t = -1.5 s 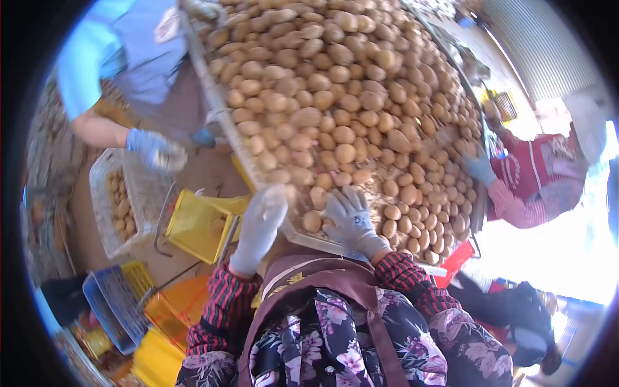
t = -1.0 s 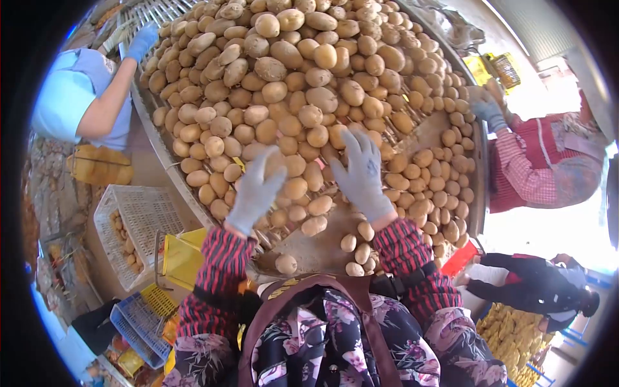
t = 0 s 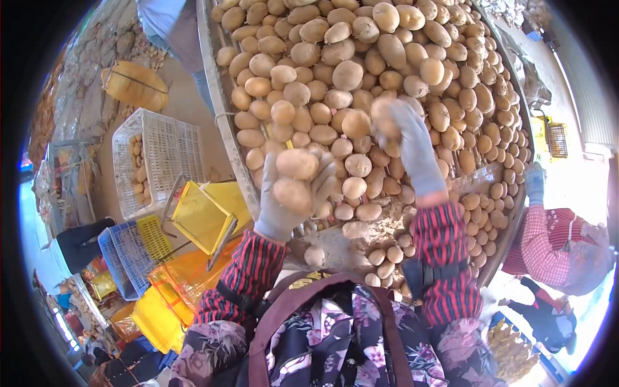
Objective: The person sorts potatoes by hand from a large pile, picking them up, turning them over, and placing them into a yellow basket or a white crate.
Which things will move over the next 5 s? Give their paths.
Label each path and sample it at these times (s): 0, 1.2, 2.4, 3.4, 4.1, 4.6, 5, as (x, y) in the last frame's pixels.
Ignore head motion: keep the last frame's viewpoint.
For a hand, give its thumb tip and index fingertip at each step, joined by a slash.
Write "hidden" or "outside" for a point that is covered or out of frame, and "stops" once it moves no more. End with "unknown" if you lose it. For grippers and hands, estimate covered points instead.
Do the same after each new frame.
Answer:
large oval potato: hidden hidden (424, 222) (388, 226) (394, 211) (364, 212) (360, 240)
round tan potato: hidden hidden hidden hidden (416, 186) (378, 180) (378, 206)
flat oval potato: hidden hidden (432, 123) (432, 123) (432, 123) (421, 155) (433, 188)
left hand: (267, 154)/(315, 149) (176, 271)/(179, 261) (409, 210)/(429, 206) (390, 198)/(401, 205) (410, 193)/(409, 176) (353, 169)/(386, 170) (349, 195)/(384, 194)
right hand: (390, 104)/(377, 105) (278, 261)/(274, 247) (428, 208)/(437, 189) (439, 194)/(447, 181) (416, 174)/(419, 163) (466, 160)/(450, 135) (473, 190)/(448, 175)

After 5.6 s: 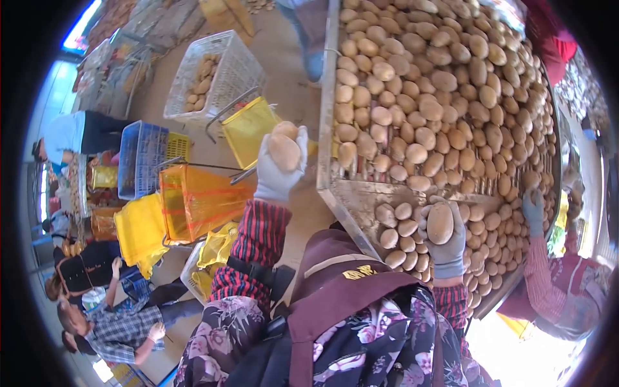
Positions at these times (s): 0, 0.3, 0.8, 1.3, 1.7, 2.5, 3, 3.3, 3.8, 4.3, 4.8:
large oval potato: (283, 152) (252, 143) hidden hidden hidden hidden hidden hidden hidden hidden hidden
flat oval potato: (440, 223) (433, 218) (367, 178) (329, 180) (246, 149) hidden hidden hidden hidden hidden hidden
large brown potato: hidden hidden hidden hidden hidden (508, 138) (504, 148) (510, 181) (446, 153) (179, 197) hidden
left hand: (267, 131)/(288, 125) (235, 135)/(246, 127) (367, 186)/(371, 157) (300, 168)/(329, 159) (211, 149)/(230, 136) (450, 133)/(454, 108) (454, 166)/(461, 151) (490, 163)/(496, 164) (425, 128)/(447, 143) (187, 193)/(186, 198) (396, 91)/(407, 80)
right hand: (456, 203)/(433, 199) (445, 196)/(422, 194) (435, 195)/(394, 172) (433, 211)/(410, 199) (427, 212)/(407, 205) (465, 223)/(475, 219) (487, 151)/(501, 147) (481, 185)/(502, 177) (441, 173)/(453, 158) (426, 171)/(441, 162) (407, 216)/(428, 199)

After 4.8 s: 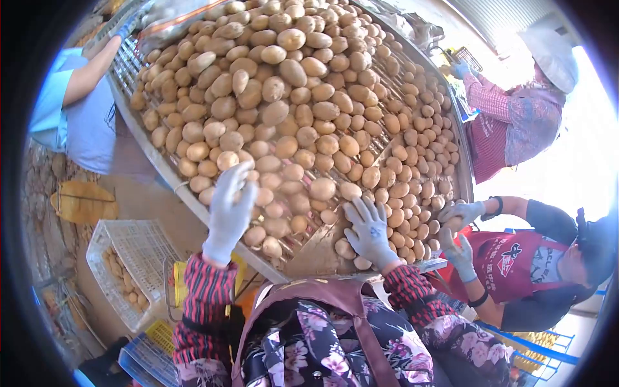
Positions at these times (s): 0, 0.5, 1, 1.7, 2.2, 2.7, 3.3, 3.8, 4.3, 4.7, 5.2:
round golden potato: hidden hidden hidden (319, 143) (305, 203) (315, 242) (305, 266) (259, 261) (254, 248) (220, 287) hidden
large oval potato: hidden hidden hidden (303, 71) (365, 126) (345, 162) (312, 219) (260, 226) (252, 217) (211, 263) hidden
long pale potato: hidden hidden hidden hidden hidden hidden hidden (301, 202) (301, 202) (310, 212) (320, 223)
left hand: (252, 185)/(250, 165) (341, 110)/(338, 88) (361, 178)/(363, 156) (320, 134)/(322, 126) (319, 197)/(318, 179) (322, 232)/(315, 191) (289, 214)/(320, 206) (229, 219)/(266, 210) (223, 211)/(252, 199) (196, 272)/(206, 258) (213, 269)/(210, 255)
right hand: (347, 232)/(347, 207) (373, 110)/(386, 96) (379, 141)/(382, 131) (304, 89)/(306, 64) (362, 128)/(356, 114) (311, 184)/(300, 180) (308, 220)/(306, 199) (290, 129)/(299, 97) (349, 192)/(356, 168) (319, 240)/(306, 222) (333, 214)/(308, 211)

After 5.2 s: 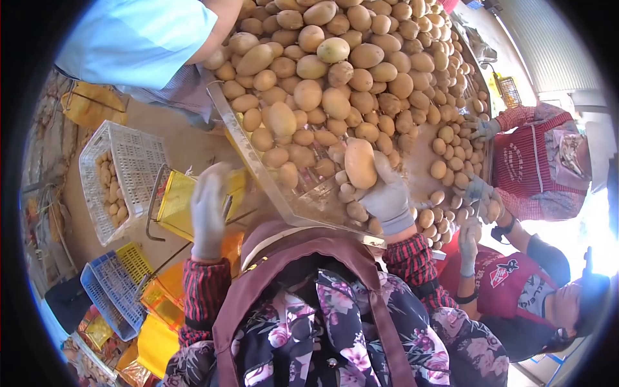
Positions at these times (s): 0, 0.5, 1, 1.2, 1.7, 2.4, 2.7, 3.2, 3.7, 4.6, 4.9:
long pale potato: (360, 163) (275, 183) (310, 189) (345, 185) (308, 203) (272, 168) (301, 197) (297, 214) (265, 226) (195, 251) (184, 253)
oval yellowish potato: (281, 119) (281, 117) (339, 140) (374, 151) (324, 162) (282, 124) (316, 156) (299, 166) (247, 182) hidden hidden
large tan potato: hidden hidden hidden hidden (398, 116) (396, 143) (408, 164) (383, 160) (346, 171) hidden hidden
left hand: (217, 182)/(218, 166) (252, 163)/(274, 160) (307, 154)/(324, 143) (357, 145)/(373, 144) (303, 160)/(327, 159) (256, 128)/(284, 126) (292, 151)/(320, 156) (275, 167)/(308, 152) (226, 197)/(259, 174) (167, 246)/(178, 231) (168, 256)/(182, 231)
right hand: (380, 157)/(349, 147) (285, 132)/(284, 115) (349, 156)/(333, 120) (377, 159)/(365, 138) (356, 138)/(361, 135) (384, 154)/(398, 128) (428, 161)/(411, 140) (402, 137)/(369, 135) (365, 145)/(327, 148) (187, 239)/(174, 208) (198, 272)/(168, 254)

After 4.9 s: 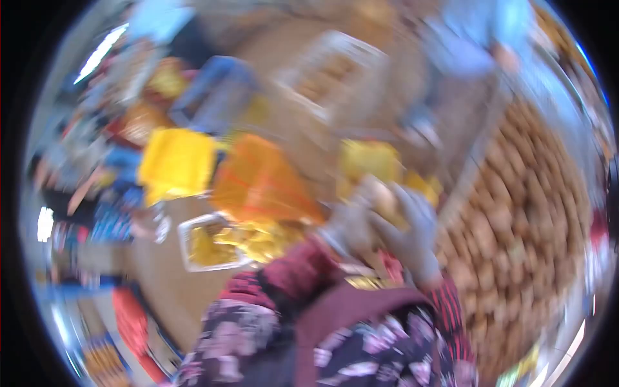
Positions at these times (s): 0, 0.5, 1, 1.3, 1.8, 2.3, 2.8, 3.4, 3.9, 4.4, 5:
long pale potato: (382, 198) (379, 217) (421, 216) (423, 225) (299, 164) hidden hidden hidden hidden hidden hidden
round tan potato: hidden hidden hidden hidden hidden hidden hidden (483, 314) (467, 265) (490, 209) (452, 214)
plump tan potato: (498, 213) (498, 213) (498, 213) (498, 213) (498, 213) (498, 213) (498, 213) (498, 213) (498, 213) (509, 205) (473, 199)
oval golden potato: hidden hidden hidden hidden hidden hidden hidden (476, 273) (476, 273) (481, 260) (487, 244)
left hand: (377, 183)/(402, 193) (375, 192)/(393, 198) (418, 192)/(437, 205) (425, 202)/(437, 212) (287, 148)/(297, 151) (420, 247)/(421, 244) (448, 282)/(451, 269) (494, 297)/(493, 314) (478, 256)/(476, 263) (513, 201)/(513, 201) (463, 184)/(479, 199)
right hand: (378, 218)/(391, 188) (373, 221)/(382, 190) (448, 245)/(452, 229) (445, 272)/(460, 249) (447, 294)/(449, 284) (445, 269)/(468, 259) (448, 290)/(466, 284) (494, 323)/(482, 305) (475, 300)/(486, 293) (494, 259)/(501, 248) (518, 245)/(505, 227)

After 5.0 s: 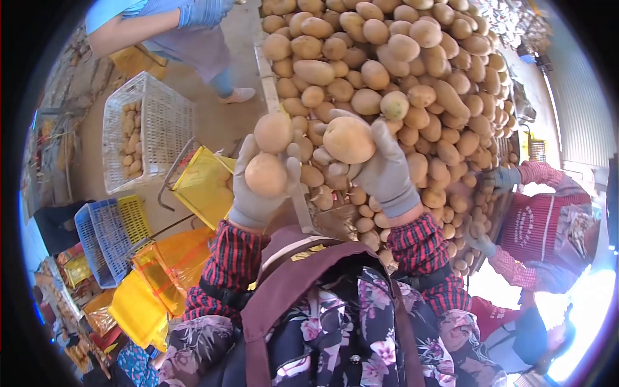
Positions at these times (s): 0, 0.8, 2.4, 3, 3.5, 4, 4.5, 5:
round tan potato: (266, 174) (221, 226) hidden hidden hidden hidden hidden hidden
plump tan potato: (274, 132) (214, 195) hidden hidden hidden hidden hidden hidden
oval golden potato: (349, 139) (241, 200) hidden hidden hidden hidden hidden hidden
smooth tan potato: hidden hidden (315, 285) (361, 240) (275, 209) (245, 220) (212, 198) hidden
oval pinkish potato: hidden hidden (367, 234) (391, 218) (295, 177) (251, 184) hidden hidden
round tan potato: hidden hidden hidden hidden (349, 131) (354, 194) (343, 193) (283, 208)
left hand: (246, 137)/(280, 125) (221, 205)/(225, 187) (304, 260)/(319, 263) (376, 222)/(384, 207) (277, 176)/(298, 164) (233, 187)/(252, 166) (201, 196)/(219, 187) (263, 185)/(293, 183)
right hand: (376, 119)/(337, 118) (321, 211)/(323, 182) (316, 242)/(310, 220) (391, 211)/(385, 191) (345, 145)/(353, 120) (360, 208)/(350, 175) (346, 208)/(339, 172) (327, 146)/(317, 121)

